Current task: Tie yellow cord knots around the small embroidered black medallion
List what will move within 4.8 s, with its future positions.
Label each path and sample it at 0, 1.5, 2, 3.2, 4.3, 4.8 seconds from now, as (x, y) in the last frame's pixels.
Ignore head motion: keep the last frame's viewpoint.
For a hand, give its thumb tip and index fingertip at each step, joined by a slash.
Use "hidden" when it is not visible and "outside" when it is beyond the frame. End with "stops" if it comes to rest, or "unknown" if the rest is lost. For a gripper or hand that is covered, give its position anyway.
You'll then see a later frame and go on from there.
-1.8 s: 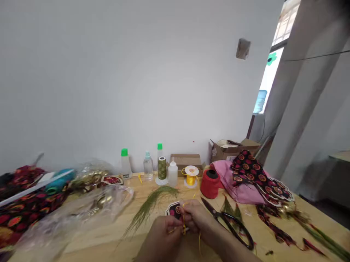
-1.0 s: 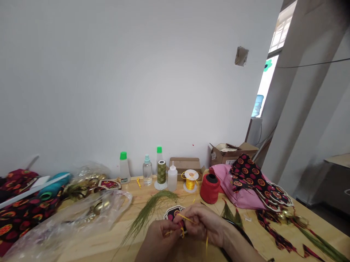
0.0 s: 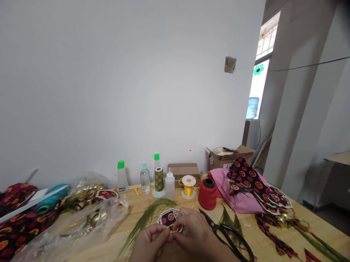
yellow cord: (173, 231) (179, 237) (179, 232) (178, 232) (178, 236) (177, 232)
small embroidered black medallion: (170, 219) (171, 222) (172, 222) (172, 224) (169, 226) (169, 226)
left hand: (172, 227)/(172, 237) (177, 238)/(174, 234) (177, 234)/(177, 240) (178, 234)/(182, 235) (180, 236)/(182, 252) (178, 240)/(186, 234)
right hand: (175, 234)/(172, 232) (238, 184)/(236, 219) (186, 228)/(185, 235) (180, 211)/(180, 218) (179, 211)/(179, 219) (181, 206)/(179, 213)

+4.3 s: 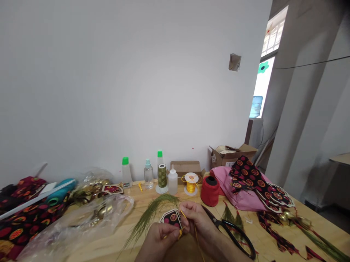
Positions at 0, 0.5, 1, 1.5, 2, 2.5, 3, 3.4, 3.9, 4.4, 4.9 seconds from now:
yellow cord: (181, 229) (181, 226) (182, 229) (181, 231) (181, 231) (181, 230) (180, 228) (172, 230) (175, 228) (173, 229) (172, 227)
small embroidered black medallion: (173, 220) (172, 220) (174, 223) (176, 223) (176, 225) (177, 226) (176, 221) (171, 219) stops
left hand: (183, 229)/(185, 244) (182, 232)/(189, 228) (186, 234)/(187, 245) (185, 234)/(186, 244) (182, 230)/(186, 234) (182, 230)/(187, 232) (179, 230)/(180, 231) (176, 226)/(178, 228) (176, 226)/(179, 228) (174, 225)/(177, 231) (175, 228)/(179, 230)
right hand: (182, 206)/(183, 213) (184, 201)/(183, 208) (183, 203)/(184, 212) (183, 202)/(185, 214) (185, 200)/(185, 213) (187, 199)/(187, 206) (188, 198)/(190, 205) (177, 220)/(175, 218) (178, 218)/(181, 227) (185, 220)/(173, 215) (173, 232)/(169, 234)

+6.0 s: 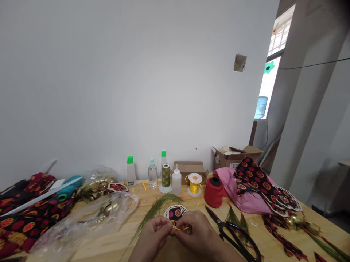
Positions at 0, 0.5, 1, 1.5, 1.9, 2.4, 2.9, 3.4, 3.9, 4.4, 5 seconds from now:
yellow cord: (176, 228) (176, 227) (175, 228) (177, 228) (177, 224) (177, 226) (178, 231) (184, 231) (193, 232) (193, 234) (183, 232)
left hand: (175, 220)/(173, 227) (176, 222)/(173, 228) (177, 224)/(174, 229) (178, 225)/(175, 229) (179, 227)/(176, 230) (179, 227)/(177, 231) (180, 233)/(179, 235) (180, 231)/(176, 236) stops
right hand: (178, 230)/(176, 232) (177, 229)/(177, 230) (175, 234)/(176, 236) (174, 232)/(174, 238) (178, 227)/(173, 232) (180, 226)/(175, 230) (179, 235)/(178, 235) (206, 238)/(203, 234) (235, 191)/(234, 194) (234, 177)/(233, 181) (178, 241)/(180, 239)

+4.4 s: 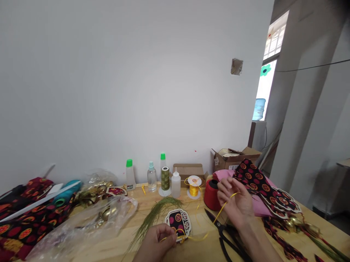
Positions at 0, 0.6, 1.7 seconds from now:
yellow cord: (192, 238) (183, 236) (182, 231)
right hand: (232, 179)/(231, 183) (178, 245)/(179, 243) (185, 222)/(179, 223)

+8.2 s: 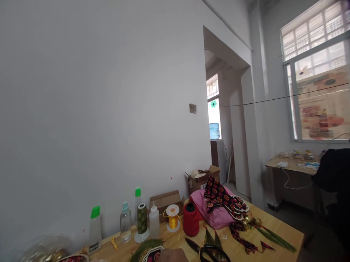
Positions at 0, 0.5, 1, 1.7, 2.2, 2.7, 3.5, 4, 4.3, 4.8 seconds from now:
small embroidered black medallion: hidden (153, 259) (154, 261) outside outside (157, 261) outside outside outside outside

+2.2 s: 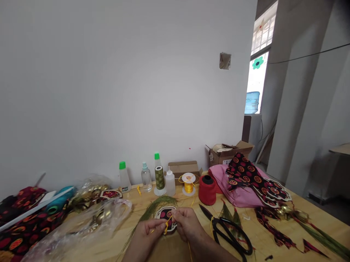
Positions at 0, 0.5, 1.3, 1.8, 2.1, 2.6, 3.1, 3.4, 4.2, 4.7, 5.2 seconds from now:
left hand: (167, 223)/(171, 221) (169, 224)/(172, 221) (170, 226)/(173, 229) (169, 229)/(171, 230) (169, 227)/(170, 231) (167, 226)/(172, 226) (167, 225)/(170, 235) (168, 227)/(173, 226) (170, 228)/(173, 241) (168, 228)/(173, 233) (167, 229)/(173, 228)
right hand: (172, 208)/(174, 222) (171, 208)/(172, 224) (169, 215)/(171, 227) (166, 226)/(168, 236) (170, 224)/(173, 237) (172, 214)/(170, 224) (171, 217)/(169, 227) (171, 215)/(169, 225) (171, 217)/(169, 228) (171, 218)/(168, 229) (172, 215)/(171, 226)

